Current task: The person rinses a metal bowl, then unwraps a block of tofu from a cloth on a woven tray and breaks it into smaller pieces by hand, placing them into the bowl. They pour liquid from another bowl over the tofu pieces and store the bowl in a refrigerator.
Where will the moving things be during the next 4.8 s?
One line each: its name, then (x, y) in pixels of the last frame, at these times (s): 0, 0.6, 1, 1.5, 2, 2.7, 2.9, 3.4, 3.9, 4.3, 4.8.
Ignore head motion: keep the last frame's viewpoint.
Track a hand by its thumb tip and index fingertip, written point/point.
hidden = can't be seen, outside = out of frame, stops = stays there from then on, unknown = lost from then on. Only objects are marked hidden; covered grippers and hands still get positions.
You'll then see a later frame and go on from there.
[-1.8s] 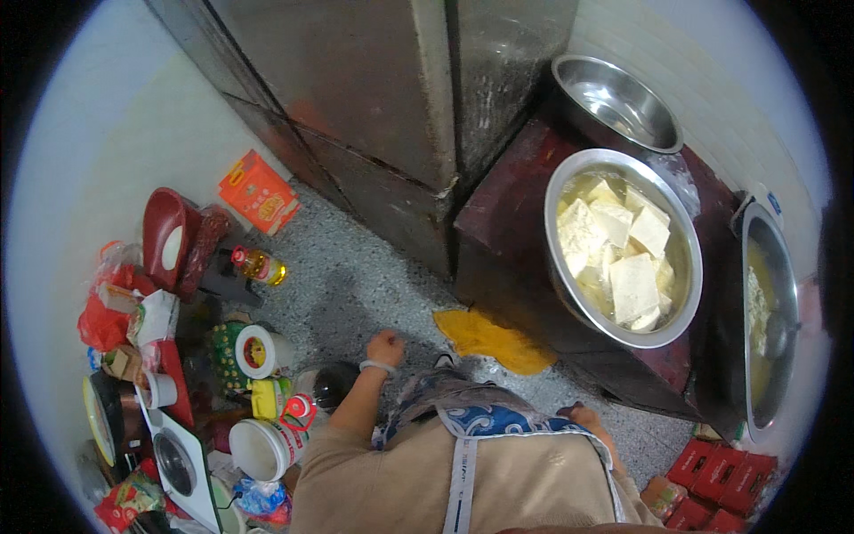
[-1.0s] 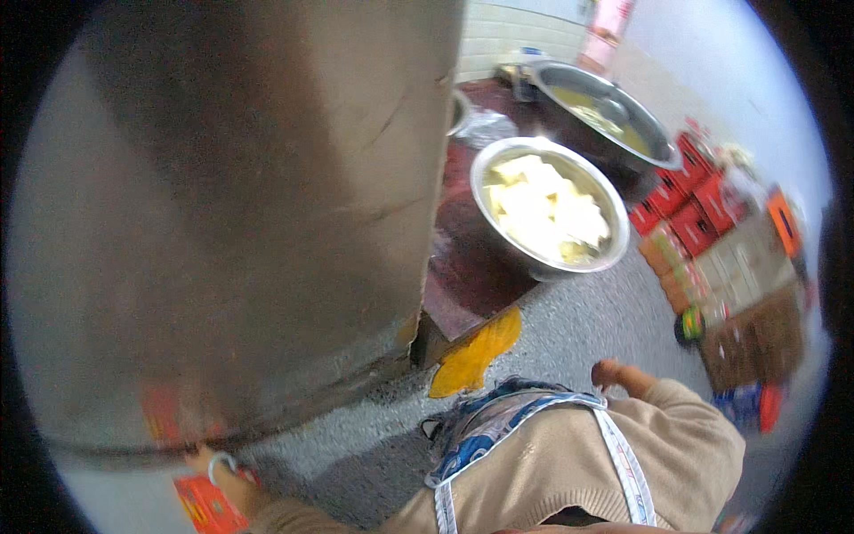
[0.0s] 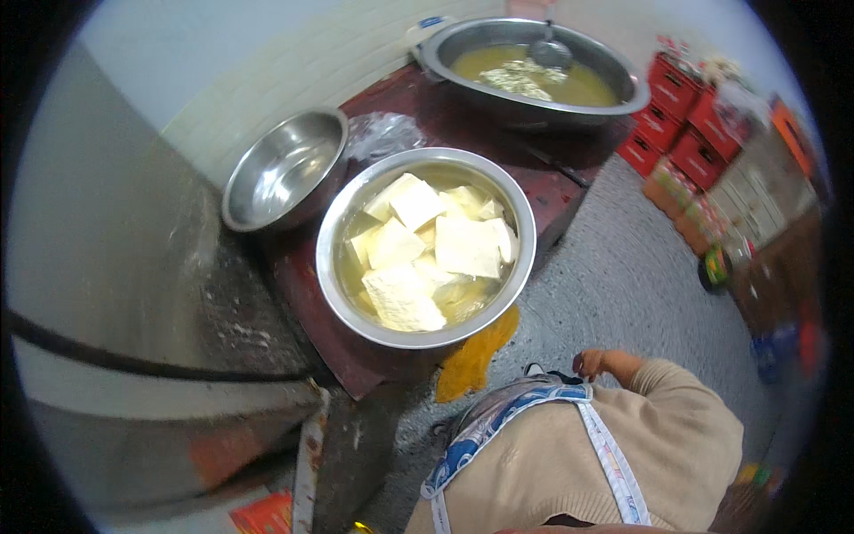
metal bowl of tofu: (426, 248) (426, 248) (423, 251) (420, 380) outside outside outside outside (263, 520) (261, 525) (293, 520)
steel refrigerator door: (320, 461) (405, 378) stops
left hand: (391, 393)/(384, 392) (409, 399)/(402, 383) (373, 324)/(353, 306) (391, 477)/(351, 465) outside outside outside outside outside outside outside/(278, 525)
right hand: (584, 379)/(578, 376) (530, 203)/(533, 216) (471, 180)/(460, 179) (452, 223)/(428, 235) (324, 446)/(317, 447) (320, 501)/(315, 501) (302, 502)/(298, 503) (268, 491)/(265, 491) (286, 478)/(287, 466) (283, 482)/(285, 469) (350, 502)/(359, 494)

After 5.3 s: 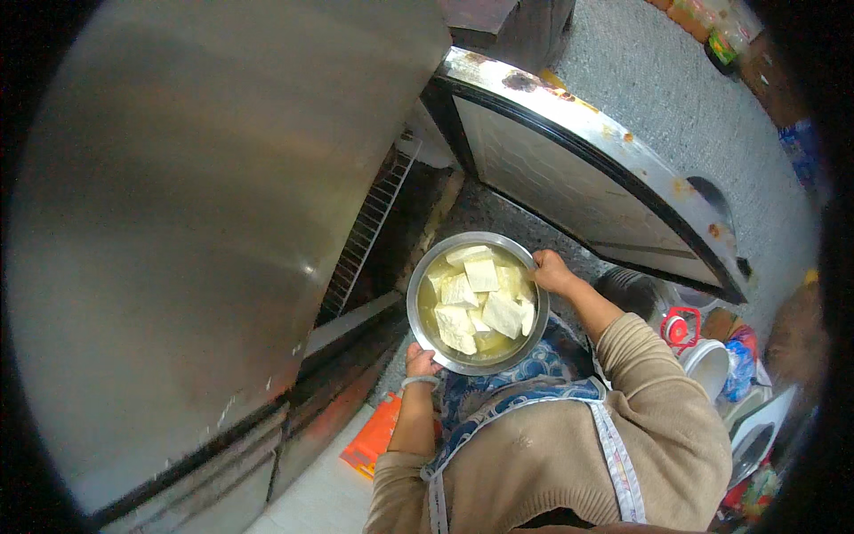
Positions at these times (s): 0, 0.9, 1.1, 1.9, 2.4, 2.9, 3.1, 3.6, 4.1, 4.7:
metal bowl of tofu: (478, 303) (435, 284) (410, 266) (371, 248) (371, 248) (371, 248) (371, 248) hidden hidden hidden
steel refrigerator door: (587, 180) (587, 180) (587, 180) (587, 180) (694, 161) (614, 224) (521, 237) (451, 191) stops
left hand: (433, 351)/(429, 337) (403, 321)/(399, 321) (383, 317)/(377, 315) (433, 314)/(419, 309) (448, 389)/(429, 366) (427, 413)/(413, 397) (418, 420)/(408, 409) (473, 428)/(463, 427) unknown
right hand: (528, 275)/(531, 269) (476, 259)/(478, 254) (449, 243)/(449, 237) (454, 291)/(455, 285) unknown

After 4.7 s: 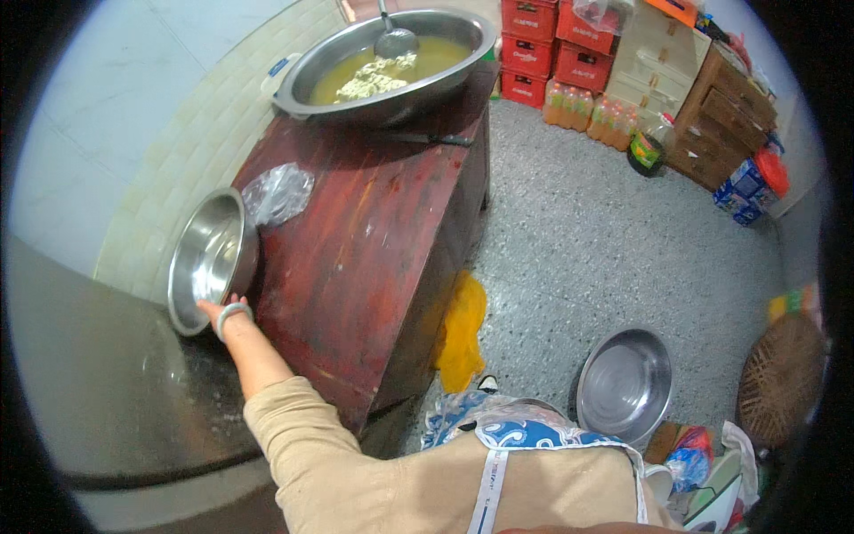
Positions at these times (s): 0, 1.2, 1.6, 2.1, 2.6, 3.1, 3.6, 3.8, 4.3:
empty steel bowl: (211, 262) (622, 96) (622, 84) (539, 43) (466, 24) (403, 11) (366, 17) (357, 18) (311, 26)
left hand: (199, 301)/(215, 304) (568, 147)/(564, 142) (593, 89)/(590, 96) (503, 31)/(492, 31) outside outside (310, 10)/(303, 17) (292, 17)/(289, 23) (276, 14)/(272, 19)
right hand: (615, 445)/(614, 450) (684, 137)/(670, 140) (665, 155)/(662, 157) (581, 63)/(579, 64) (505, 34)/(502, 36) (436, 18)/(437, 18) (396, 18)/(397, 18) (384, 18)/(385, 18) (334, 23)/(335, 23)

